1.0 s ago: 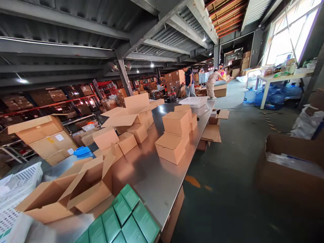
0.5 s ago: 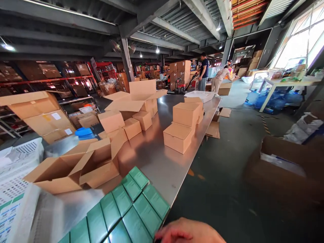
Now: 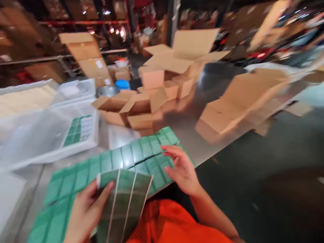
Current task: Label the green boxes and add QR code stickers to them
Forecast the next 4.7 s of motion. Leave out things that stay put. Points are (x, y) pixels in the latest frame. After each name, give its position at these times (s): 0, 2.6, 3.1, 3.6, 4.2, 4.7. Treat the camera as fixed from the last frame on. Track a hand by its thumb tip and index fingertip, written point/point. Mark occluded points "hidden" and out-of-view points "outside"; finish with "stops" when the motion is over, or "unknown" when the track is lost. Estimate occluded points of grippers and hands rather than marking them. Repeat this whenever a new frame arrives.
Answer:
sheet of green labels: (122, 206) (61, 228) outside outside outside outside
right hand: (166, 169)/(167, 152) (87, 184)/(105, 162) unknown

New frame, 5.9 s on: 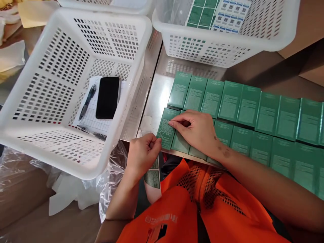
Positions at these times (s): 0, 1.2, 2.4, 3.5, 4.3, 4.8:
sheet of green labels: (153, 177) (169, 162) (167, 158) (167, 191) (168, 188) (177, 174)
left hand: (159, 138)/(154, 149) (160, 159)/(154, 155) (162, 146)/(159, 144) (176, 143)/(170, 152) (174, 143)/(168, 152) (136, 136)/(145, 139)
right hand: (169, 121)/(171, 125) (188, 155)/(191, 146) (188, 176)/(178, 180) (192, 125)/(193, 127) (193, 124)/(198, 120) (190, 177)/(194, 167)

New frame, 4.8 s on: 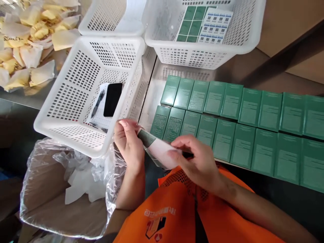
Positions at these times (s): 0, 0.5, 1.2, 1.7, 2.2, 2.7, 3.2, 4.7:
sheet of green labels: (159, 150) (163, 143) (171, 142) (174, 159) (183, 165) (184, 163) (179, 147) (166, 142)
green label sticker: hidden hidden hidden (205, 138) (191, 134) stops
left hand: (128, 120)/(137, 126) (167, 145)/(164, 141) (158, 134)/(157, 136) (167, 141)/(162, 150) (184, 140)/(178, 149) (184, 140)/(179, 148) (163, 123)/(159, 138) (152, 120)/(146, 132)
right hand: (170, 154)/(174, 146) (172, 144)/(173, 136) (173, 152)/(170, 157) (216, 127)/(218, 129) (197, 123)/(199, 126) (193, 122)/(196, 126) (195, 162)/(200, 131) (281, 221)/(269, 225)

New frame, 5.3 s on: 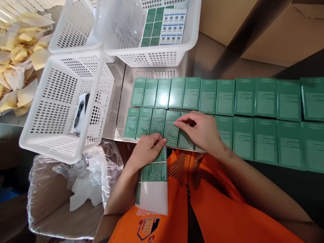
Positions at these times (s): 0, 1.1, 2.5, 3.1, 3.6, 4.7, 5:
sheet of green labels: (154, 179) (154, 156) (171, 192) (171, 188) (182, 156) (182, 192) (185, 190)
green label sticker: hidden hidden hidden hidden hidden (221, 141) (210, 139)
left hand: (166, 139)/(159, 148) (132, 121)/(133, 135) (183, 143)/(177, 151) (181, 142)/(177, 150) (152, 118)/(156, 133) (205, 146)/(199, 150) (201, 146)/(195, 156)
right hand: (175, 122)/(176, 124) (167, 147)/(173, 127) (195, 123)/(194, 126) (194, 123)/(193, 124) (183, 154)/(185, 132) (228, 128)/(226, 129) (213, 127)/(214, 129)

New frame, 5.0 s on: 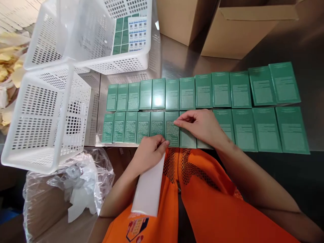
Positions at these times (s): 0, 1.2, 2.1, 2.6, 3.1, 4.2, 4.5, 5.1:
sheet of green labels: (149, 182) (136, 140) (143, 154) (155, 147) hidden (170, 189) (171, 181) (165, 141)
green label sticker: hidden hidden hidden hidden (207, 137) (189, 134) (193, 129) (193, 129)
left hand: (167, 141)/(161, 150) (89, 106)/(105, 116) (123, 136)/(119, 142) (132, 132)/(129, 129) unknown
right hand: (174, 121)/(176, 123) (151, 164)/(158, 128) (169, 134)/(168, 130) (180, 139)/(180, 143) (218, 126)/(219, 126) (193, 121)/(191, 122) (200, 127)/(210, 106) (195, 174)/(191, 185)

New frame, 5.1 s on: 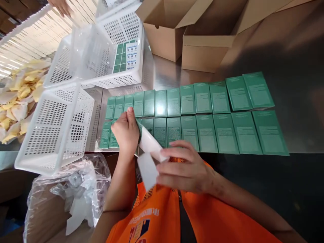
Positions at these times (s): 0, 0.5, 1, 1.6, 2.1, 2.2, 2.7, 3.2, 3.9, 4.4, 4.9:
sheet of green labels: (149, 143) (160, 192) (165, 193) (167, 196) (168, 196) (168, 196) (171, 193) (161, 185) (175, 151) (177, 146) (142, 133)
green label sticker: (148, 171) (196, 138) (197, 137) (194, 139) (192, 138) (192, 138) (192, 137) (191, 139) (199, 134) stops
left hand: (130, 107)/(131, 126) (187, 142)/(183, 147) (190, 144)/(183, 144) (187, 145)/(183, 152) (185, 146)/(181, 153) (185, 146)/(181, 152) (185, 145)/(181, 151) (172, 131)/(166, 144) (159, 109)/(164, 122) (171, 121)/(167, 126) (154, 103)/(150, 107)
right hand: (167, 169)/(163, 179) (196, 123)/(198, 124) (197, 124)/(198, 128) (196, 126)/(196, 129) (192, 126)/(192, 128) (192, 126)/(192, 128) (192, 125)/(193, 129) (185, 125)/(195, 112) (186, 142)/(187, 133) (185, 132)/(179, 134) (248, 196)/(240, 196)

